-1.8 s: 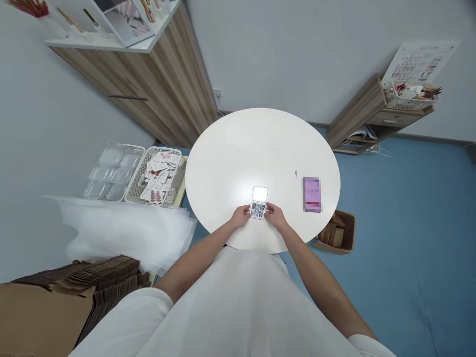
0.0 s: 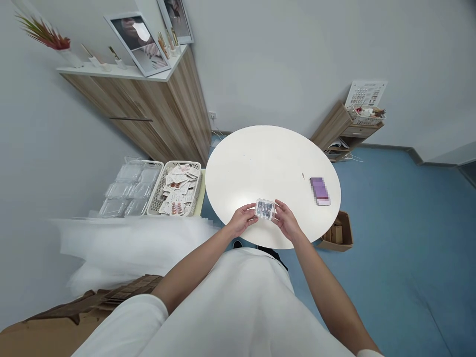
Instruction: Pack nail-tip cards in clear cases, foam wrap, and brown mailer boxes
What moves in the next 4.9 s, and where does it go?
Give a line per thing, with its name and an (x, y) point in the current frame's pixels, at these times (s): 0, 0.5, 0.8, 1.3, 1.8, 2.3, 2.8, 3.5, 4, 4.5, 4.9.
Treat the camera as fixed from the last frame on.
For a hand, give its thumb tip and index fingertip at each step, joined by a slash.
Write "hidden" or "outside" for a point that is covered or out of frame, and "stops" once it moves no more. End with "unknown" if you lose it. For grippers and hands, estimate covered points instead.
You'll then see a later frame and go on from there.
clear plastic case with nail tips: (265, 209) (270, 210) (277, 209) (283, 206) (254, 205) (220, 194) (220, 189) stops
left hand: (256, 212)/(256, 205) (264, 215)/(262, 211) (272, 215)/(269, 212) (278, 214)/(274, 204) (253, 214)/(246, 204) (218, 203)/(213, 194) (217, 199)/(214, 190) (219, 226)/(216, 220) (194, 260)/(187, 255) (190, 265)/(186, 258) (189, 265)/(183, 258)
right hand: (277, 209)/(275, 202) (277, 217)/(280, 207) (283, 215)/(285, 205) (289, 211)/(291, 203) (261, 212)/(261, 200) (225, 201)/(227, 191) (224, 197)/(228, 187) (240, 214)/(239, 204) (197, 233)/(193, 225) (183, 229)/(177, 230) (169, 228)/(161, 233)

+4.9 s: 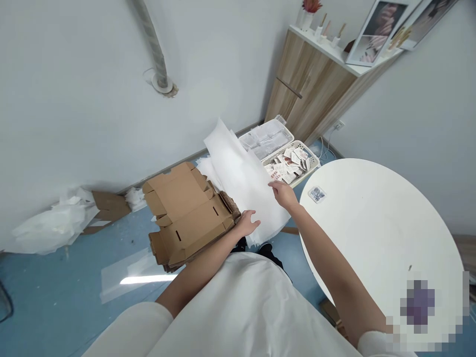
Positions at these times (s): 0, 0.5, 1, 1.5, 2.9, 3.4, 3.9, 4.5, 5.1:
clear plastic case with nail tips: (317, 194) (317, 194) (317, 194) (317, 194) (317, 194) (318, 194) (328, 201) (360, 269) (359, 269)
white foam wrap sheet: (249, 180) (289, 209) (344, 243) (336, 244) (329, 233) (337, 243) stops
left hand: (259, 222)/(256, 212) (285, 215)/(275, 202) (339, 240)/(341, 227) (330, 247)/(335, 238) (319, 236)/(324, 222) (308, 193)/(307, 185) (314, 203)/(318, 195) (339, 265)/(345, 258) (335, 265)/(341, 256)
right hand: (274, 188)/(266, 185) (329, 212)/(323, 203) (387, 280)/(389, 268) (363, 280)/(365, 268) (351, 258)/(358, 250) (322, 204)/(324, 200) (326, 212)/(330, 205) (361, 285)/(360, 274) (354, 285)/(356, 274)

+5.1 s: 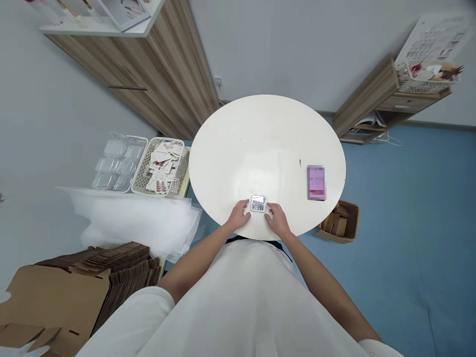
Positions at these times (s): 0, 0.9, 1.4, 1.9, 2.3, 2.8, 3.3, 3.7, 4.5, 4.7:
white foam wrap sheet: (260, 186) (264, 184) (261, 185) (262, 185) (262, 184) (258, 196) (259, 191) (258, 195) (257, 201) (257, 201)
left hand: (248, 214)/(250, 201) (241, 212)/(241, 215) (237, 210)/(238, 213) (240, 206)/(246, 204) (248, 218)/(251, 211) (244, 226)/(247, 219) (245, 212)/(249, 204) (243, 203)/(244, 203) (243, 213)/(250, 200) (246, 214)/(253, 202)
right hand: (267, 215)/(266, 206) (267, 225)/(271, 215) (275, 217)/(275, 220) (272, 214)/(267, 209) (260, 219)/(259, 212) (253, 228)/(255, 223) (256, 211)/(257, 212) (264, 205)/(263, 200) (258, 212)/(259, 204) (258, 218)/(256, 206)

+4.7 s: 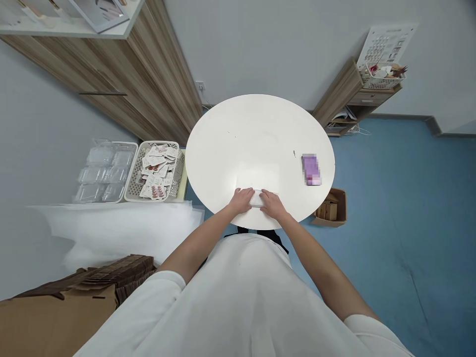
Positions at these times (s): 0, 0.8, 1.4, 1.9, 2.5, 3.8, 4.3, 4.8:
white foam wrap sheet: (257, 196) (255, 200) (256, 196) (259, 197) (254, 195) (245, 193) (253, 191) (251, 192)
left hand: (250, 207)/(256, 194) (247, 199)/(247, 196) (238, 193)/(236, 189) (253, 212)/(261, 200) (260, 214)/(263, 202) (238, 199)/(232, 197) (253, 201)/(252, 203) (251, 213)/(253, 203)
right hand: (262, 210)/(259, 198) (264, 196)/(264, 198) (276, 198)/(277, 193) (277, 206)/(283, 201) (267, 192)/(267, 192) (252, 208)/(252, 193) (253, 206)/(252, 193) (255, 199)/(254, 194)

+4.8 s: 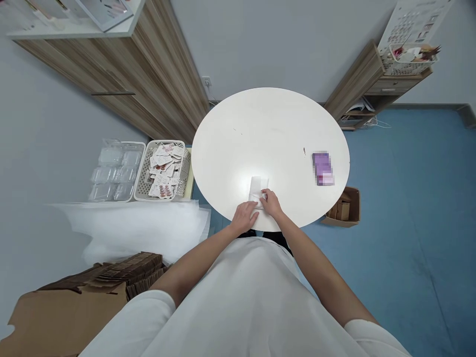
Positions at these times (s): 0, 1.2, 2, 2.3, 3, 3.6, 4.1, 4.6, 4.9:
white foam wrap sheet: (258, 191) (259, 196) (259, 192) (261, 191) (257, 189) (208, 166) stops
left hand: (258, 213)/(260, 203) (258, 206)/(258, 201) (253, 194)/(256, 188) (254, 193)/(253, 188) (251, 194)/(249, 186) (204, 174)/(202, 168) (205, 178)/(199, 169) (215, 206)/(214, 201) (212, 237)/(210, 230)
right hand: (262, 199)/(261, 193) (260, 204)/(263, 204) (267, 205)/(263, 196) (267, 203)/(265, 194) (264, 196)/(265, 187) (215, 175)/(216, 166) (218, 181)/(223, 168) (237, 197)/(236, 180) (225, 212)/(217, 201)

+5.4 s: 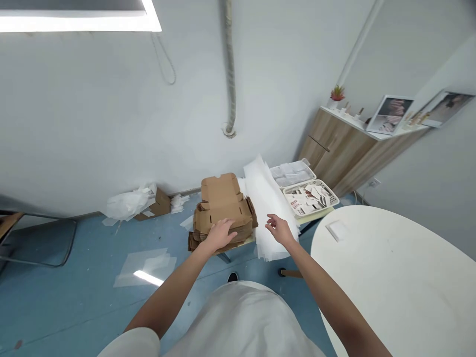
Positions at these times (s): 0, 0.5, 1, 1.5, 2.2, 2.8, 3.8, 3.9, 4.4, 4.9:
flat brown cardboard mailer box: (223, 205) (222, 205) (222, 199) (219, 195) (229, 191) (320, 238) (387, 316) (386, 315) (375, 309) (376, 310)
left hand: (237, 232)/(237, 224) (215, 231)/(209, 221) (217, 226)/(219, 229) (216, 226)/(213, 211) (202, 217)/(191, 201) (282, 232)/(283, 230) (356, 306)/(358, 286) (354, 317)/(361, 307) (348, 302)/(363, 305) (344, 309)/(376, 297)
right hand: (266, 226)/(265, 216) (252, 208)/(249, 208) (247, 199)/(249, 199) (229, 201)/(230, 199) (252, 194)/(255, 190) (365, 281)/(356, 279) outside outside (411, 348)/(402, 328) (389, 340)/(408, 332)

